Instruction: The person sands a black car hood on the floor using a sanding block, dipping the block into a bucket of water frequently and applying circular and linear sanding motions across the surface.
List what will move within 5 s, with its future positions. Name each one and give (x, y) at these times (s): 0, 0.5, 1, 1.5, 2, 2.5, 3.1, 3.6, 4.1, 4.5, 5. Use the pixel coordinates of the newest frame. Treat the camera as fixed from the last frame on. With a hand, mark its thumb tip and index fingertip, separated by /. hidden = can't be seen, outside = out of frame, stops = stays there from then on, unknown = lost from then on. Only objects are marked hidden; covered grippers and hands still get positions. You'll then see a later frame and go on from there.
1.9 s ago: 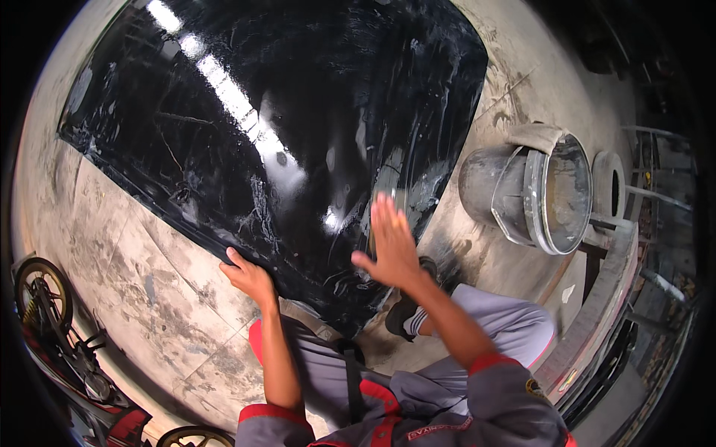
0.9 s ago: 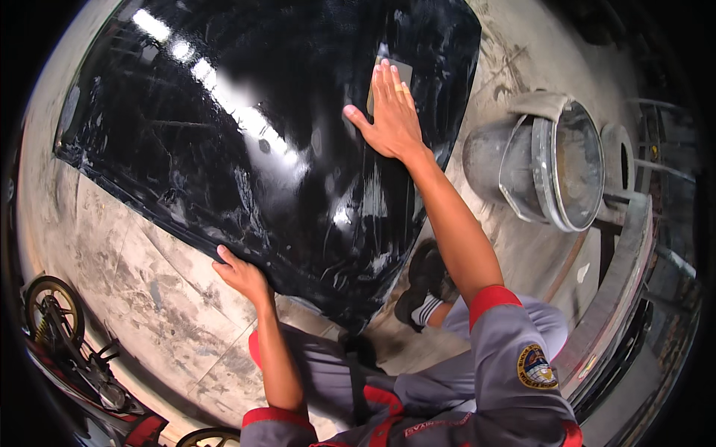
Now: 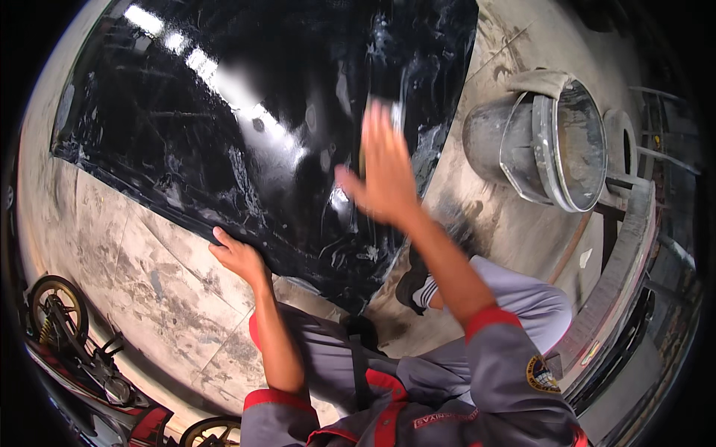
grey sanding block: (383, 126) (383, 227) (404, 195) (450, 116) (454, 86) (427, 139) (442, 105) (428, 51) (412, 37) (396, 31) (407, 176)
right hand: (335, 175)/(373, 118) (342, 279)/(366, 216) (365, 233)/(395, 180) (400, 134)/(444, 100) (408, 92)/(453, 67) (378, 172)/(423, 127) (399, 131)/(436, 91) (387, 73)/(422, 36) (367, 62)/(406, 24) (351, 57)/(387, 17) (365, 218)/(397, 160)

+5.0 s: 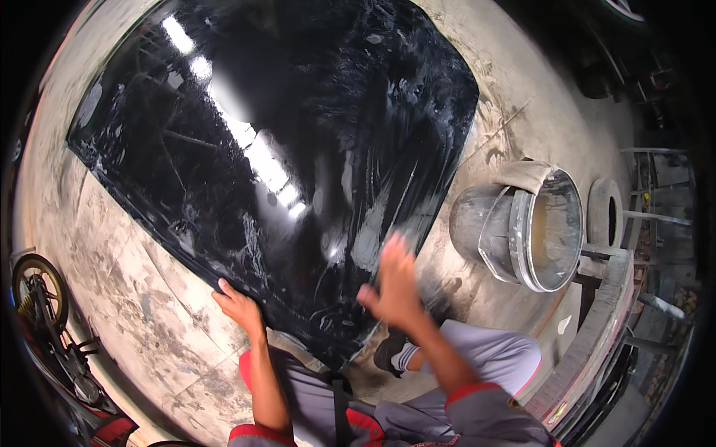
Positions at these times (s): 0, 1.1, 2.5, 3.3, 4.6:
grey sanding block: (396, 256) (395, 239) (365, 325) (371, 310) (417, 172)
left hand: (220, 278)/(226, 286) (234, 270)/(237, 275) (226, 275)/(235, 280) (218, 274)/(227, 274) (229, 271)/(235, 269)
right hand: (355, 288)/(390, 240) (352, 261)/(390, 220) (328, 344)/(364, 308) (335, 325)/(375, 287) (356, 210)/(399, 169)

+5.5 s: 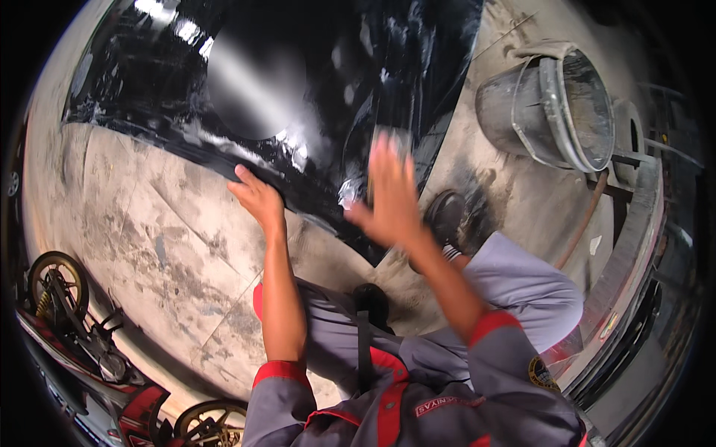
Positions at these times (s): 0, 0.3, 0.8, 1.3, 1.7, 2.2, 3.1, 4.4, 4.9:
grey sanding block: (390, 155) (414, 106) (403, 152) (404, 210) (399, 211) (417, 67) (447, 67) (384, 247) hidden
right hand: (349, 209)/(379, 154) (357, 158)/(393, 108) (357, 203)/(390, 152) (362, 235)/(394, 181) (357, 237)/(387, 183) (375, 105)/(407, 56) (395, 98)/(431, 62) (387, 276)/(373, 244) (574, 179)/(572, 141)

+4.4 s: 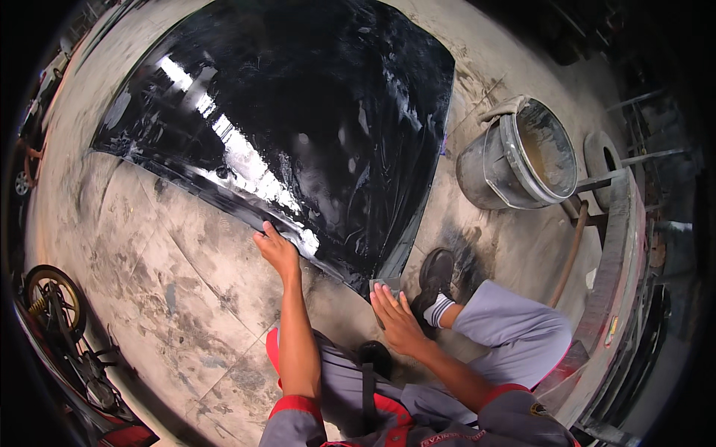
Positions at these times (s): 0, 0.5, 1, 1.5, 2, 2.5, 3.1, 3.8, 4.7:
paint-stained grey bucket: (517, 155) (517, 155) (517, 159) (519, 162) (518, 163) (516, 204) (497, 298) (491, 313) (461, 303)
left hand: (268, 221)/(271, 231) (266, 218)/(268, 230) (261, 224)/(267, 236) (258, 231)/(262, 240) (261, 228)/(263, 241) (274, 224)/(274, 235) (277, 220)/(277, 220) (236, 200)/(244, 213) (239, 200)/(238, 218)
right hand: (390, 322)/(376, 293) (537, 204)/(527, 174) (538, 173)/(538, 177) (512, 175)/(505, 165) (519, 204)/(512, 195) (518, 218)/(518, 209) (519, 359)/(525, 350) (509, 371)/(513, 364) (459, 294)/(462, 291)

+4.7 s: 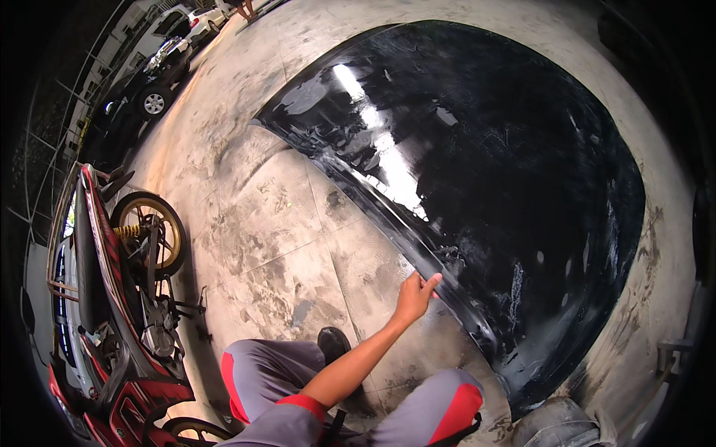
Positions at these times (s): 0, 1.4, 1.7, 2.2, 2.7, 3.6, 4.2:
grey sanding block: hidden hidden hidden (544, 248) (555, 233) (610, 175) (589, 234)
paint-stained grey bucket: (557, 428) (487, 401) stops
left hand: (442, 274)/(430, 287) (436, 271)/(436, 277) (436, 276)/(435, 276) (364, 194)/(366, 209) (364, 190)/(367, 199) (369, 184)/(359, 204) (360, 181)/(360, 200)
right hand: (556, 417)/(558, 414) outside (562, 425)/(574, 411) (522, 257)/(544, 233) (533, 240)/(555, 221) (584, 179)/(610, 171) (565, 234)/(597, 218)

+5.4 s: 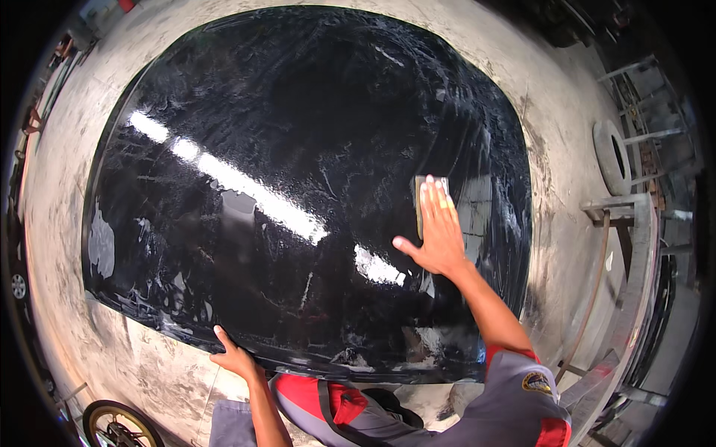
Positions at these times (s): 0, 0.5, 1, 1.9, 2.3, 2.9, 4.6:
grey sanding block: (431, 201) (419, 174) (458, 127) (410, 117) (421, 127) (386, 183) (398, 198)
left hand: (216, 324)/(225, 339) (218, 321)/(227, 337) (224, 318)/(232, 333) (226, 316)/(232, 333) (229, 316)/(232, 332) (288, 380)/(266, 381) (206, 322)/(213, 332)
right hand: (402, 217)/(436, 166) (387, 200)/(419, 147) (422, 156)/(453, 118) (365, 146)/(403, 103) (383, 151)/(418, 111) (362, 204)/(388, 153) (368, 212)/(397, 159)

